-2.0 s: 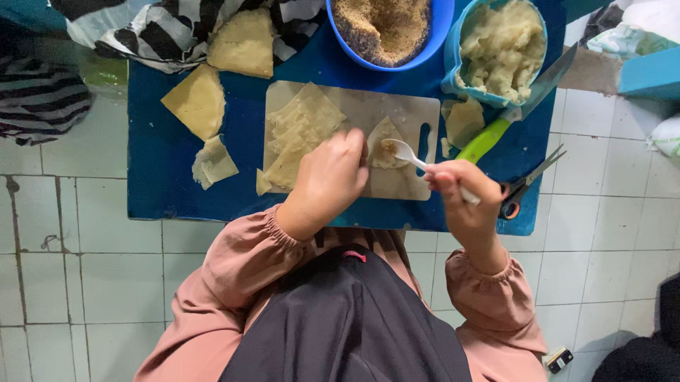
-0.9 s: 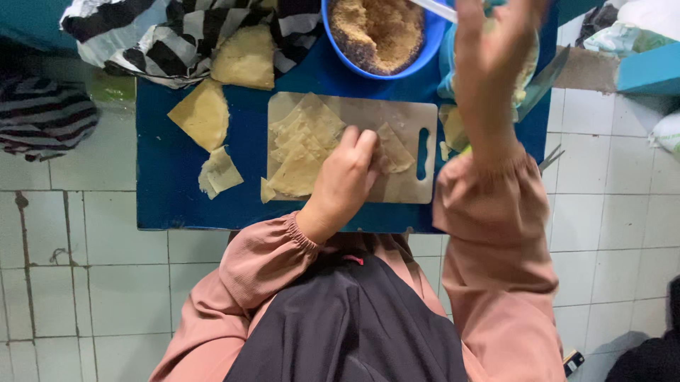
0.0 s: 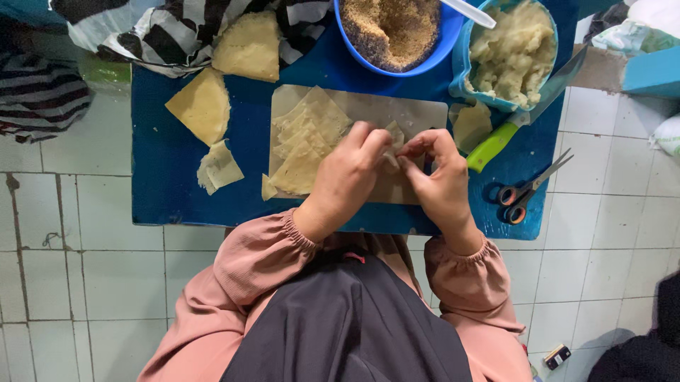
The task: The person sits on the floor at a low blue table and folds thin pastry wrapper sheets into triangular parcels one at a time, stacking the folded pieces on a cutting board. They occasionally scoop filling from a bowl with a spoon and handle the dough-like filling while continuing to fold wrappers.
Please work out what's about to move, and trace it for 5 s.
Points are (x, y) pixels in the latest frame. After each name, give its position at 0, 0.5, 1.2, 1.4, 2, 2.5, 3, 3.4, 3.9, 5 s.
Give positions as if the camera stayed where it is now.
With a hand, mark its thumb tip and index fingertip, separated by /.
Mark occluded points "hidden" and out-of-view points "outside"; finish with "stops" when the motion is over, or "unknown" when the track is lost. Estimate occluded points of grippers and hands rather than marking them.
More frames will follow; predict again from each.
triangular pastry wrapper: (393, 145) (391, 148) (392, 143) (392, 141) (401, 140) (396, 131) (389, 120) (437, 104) hidden hidden
left hand: (380, 159)/(386, 148) (374, 176)/(376, 164) (371, 157)/(372, 154) (371, 155)/(371, 146) (384, 154)/(394, 136) (379, 162)/(383, 138) (366, 142)/(373, 102) (333, 145)/(324, 101) (349, 159)/(354, 122) (402, 166)/(412, 152)
right hand: (403, 158)/(414, 145) (403, 167)/(402, 159) (401, 158)/(404, 153) (400, 156)/(406, 149) (400, 157)/(400, 145) (403, 159)/(401, 135) (399, 143)/(397, 114) (457, 108)/(455, 91) (565, 51)/(568, 58) (430, 159)/(431, 140)

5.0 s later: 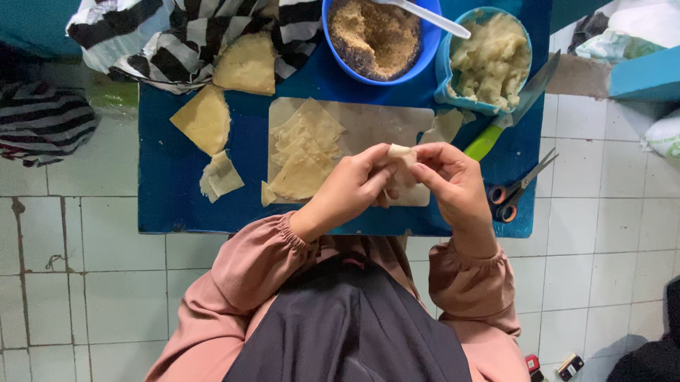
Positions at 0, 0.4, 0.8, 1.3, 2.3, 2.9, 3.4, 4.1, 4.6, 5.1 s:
triangular pastry wrapper: (401, 161) (389, 145) (388, 146) (377, 140) (377, 140) (376, 140) (379, 142) (383, 143) (381, 138) (384, 143)
torn pastry wrapper piece: (443, 128) (431, 133) (430, 136) (408, 153) (394, 190) (373, 156) (385, 153) (387, 158) (389, 150) (394, 159)
left hand: (391, 169)/(399, 156) (372, 147)/(369, 112) (371, 157)/(367, 118) (395, 152)/(410, 162) (366, 189)/(367, 173) (230, 156)/(225, 135) (366, 193)/(377, 164) (367, 187)/(377, 168) (376, 173)/(386, 155) (382, 164)/(386, 150)
right hand: (416, 161)/(416, 144) (411, 152)/(427, 131) (428, 146)/(433, 138) (418, 179)/(412, 169) (409, 197)/(414, 164) (392, 175)/(376, 147) (460, 140)/(462, 120) (490, 117)/(498, 102) (486, 125)/(508, 116) (389, 166)/(416, 139)

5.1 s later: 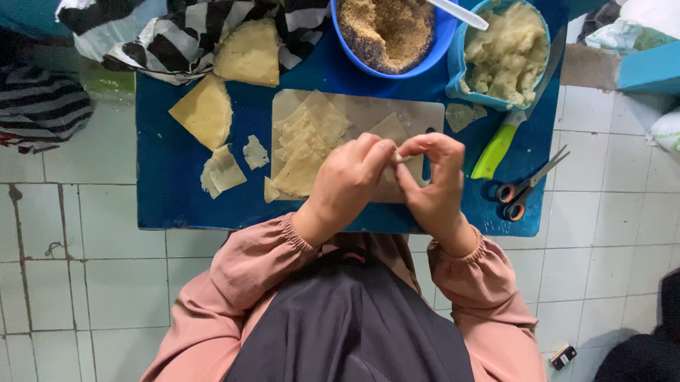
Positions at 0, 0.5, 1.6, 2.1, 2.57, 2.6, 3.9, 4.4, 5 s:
white plastic spoon: (455, 10) (455, 10) (455, 10) (455, 10) outside outside (453, 135) (409, 168) (442, 38)
torn pastry wrapper piece: (399, 156) (409, 131) (397, 146) (397, 148) hidden hidden hidden hidden hidden
left hand: (387, 161)/(392, 146) (380, 145)/(390, 129) (364, 174)/(381, 147) (362, 151)/(364, 142) (372, 145)/(375, 130) (372, 145)/(375, 130) (361, 150)/(370, 115) (368, 145)/(371, 114) (377, 153)/(385, 140)
right hand: (394, 163)/(424, 136) (422, 136)/(446, 117) (465, 132)/(446, 101) (490, 91)/(490, 70) (478, 24)/(470, 5) (475, 28)/(467, 10) (506, 136)/(489, 136) (420, 201)/(424, 192) (464, 94)/(481, 90)

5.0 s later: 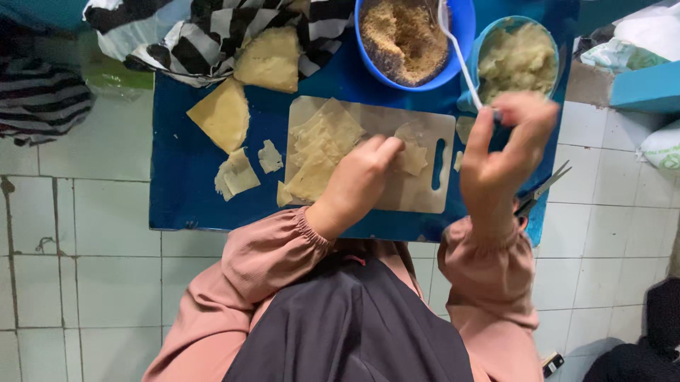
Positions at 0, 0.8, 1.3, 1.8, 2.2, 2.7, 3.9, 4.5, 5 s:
white plastic spoon: (460, 58) (433, 45) stops
triangular pastry wrapper: (410, 151) (409, 149) (406, 147) (400, 148) (403, 148) (403, 144) (392, 161) (400, 147) (401, 142)
left hand: (388, 164)/(396, 152) (388, 160)/(396, 146) (390, 164)/(401, 150) (377, 178)/(386, 161) (380, 168)/(386, 160) (376, 158)/(379, 154) (380, 156)/(375, 153) (379, 169)/(389, 141) (328, 168)/(327, 122)
right hand: (478, 112)/(495, 110) (416, 155)/(427, 147) (425, 160)/(426, 150) (414, 180)/(408, 160) (407, 159)/(415, 159) (405, 167)/(408, 158) (404, 168)/(408, 162) (412, 174)/(412, 140) (410, 149)/(413, 137)

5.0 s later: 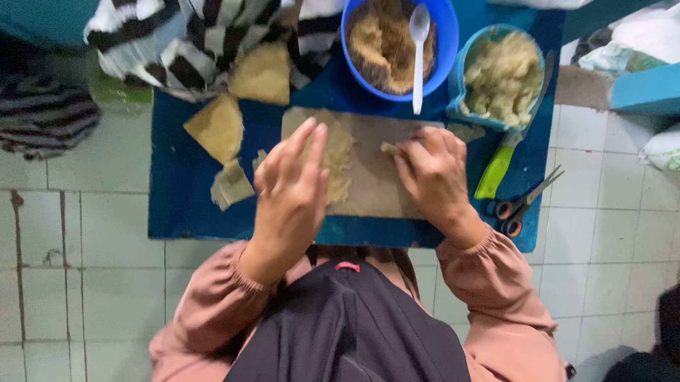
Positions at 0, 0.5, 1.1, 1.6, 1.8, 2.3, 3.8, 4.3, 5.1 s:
triangular pastry wrapper: hidden hidden (305, 172) (306, 167) (306, 171) (319, 153) (402, 171) (402, 171) (391, 169)
small pastry wrapper scrap: (465, 132) (465, 132) (465, 132) (465, 132) (465, 132) (465, 132) (466, 144) (411, 183) (390, 181)
small pastry wrapper scrap: (274, 196) (274, 196) (274, 196) (273, 178) (228, 155) (226, 162) stops
left hand: (321, 176)/(318, 132) (294, 184)/(285, 148) (220, 151)/(205, 137) (280, 180)/(272, 169) (258, 181)/(261, 165) (322, 205)/(319, 184) (376, 193)/(384, 177) (401, 187)/(404, 178) (255, 157)/(252, 141)

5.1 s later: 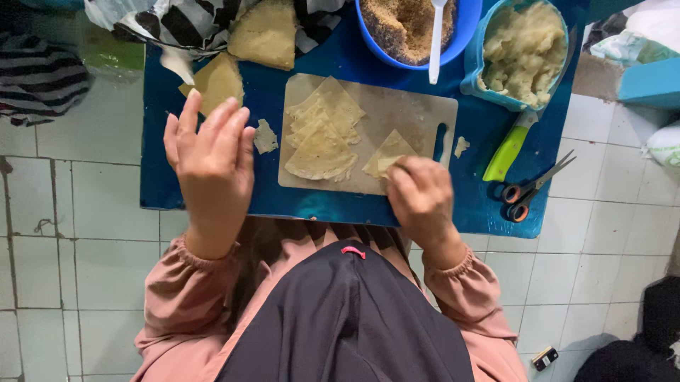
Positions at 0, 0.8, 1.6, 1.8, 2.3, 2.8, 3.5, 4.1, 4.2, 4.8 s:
white plastic spoon: (437, 34) (438, 22) (449, 20) (456, 13) (483, 19) (503, 36) (415, 192) (448, 12) (442, 24) (442, 24)
triangular pastry wrapper: (391, 153) (401, 159) stops
left hand: (256, 134)/(254, 118) (371, 191)/(389, 168) (379, 170)/(365, 165) (383, 169)/(367, 161) (379, 164)/(364, 160) (368, 164)/(361, 163) (375, 166)/(368, 161) (391, 167)/(388, 161) (390, 168)/(386, 164) (388, 171)/(381, 165)
right hand: (397, 177)/(400, 167) (440, 92)/(429, 63) (446, 19)/(446, 16) outside outside/(500, 5) (548, 22)/(535, 27) (419, 212)/(425, 208) (475, 14)/(482, 5) (479, 27)/(495, 14) (420, 166)/(427, 159)

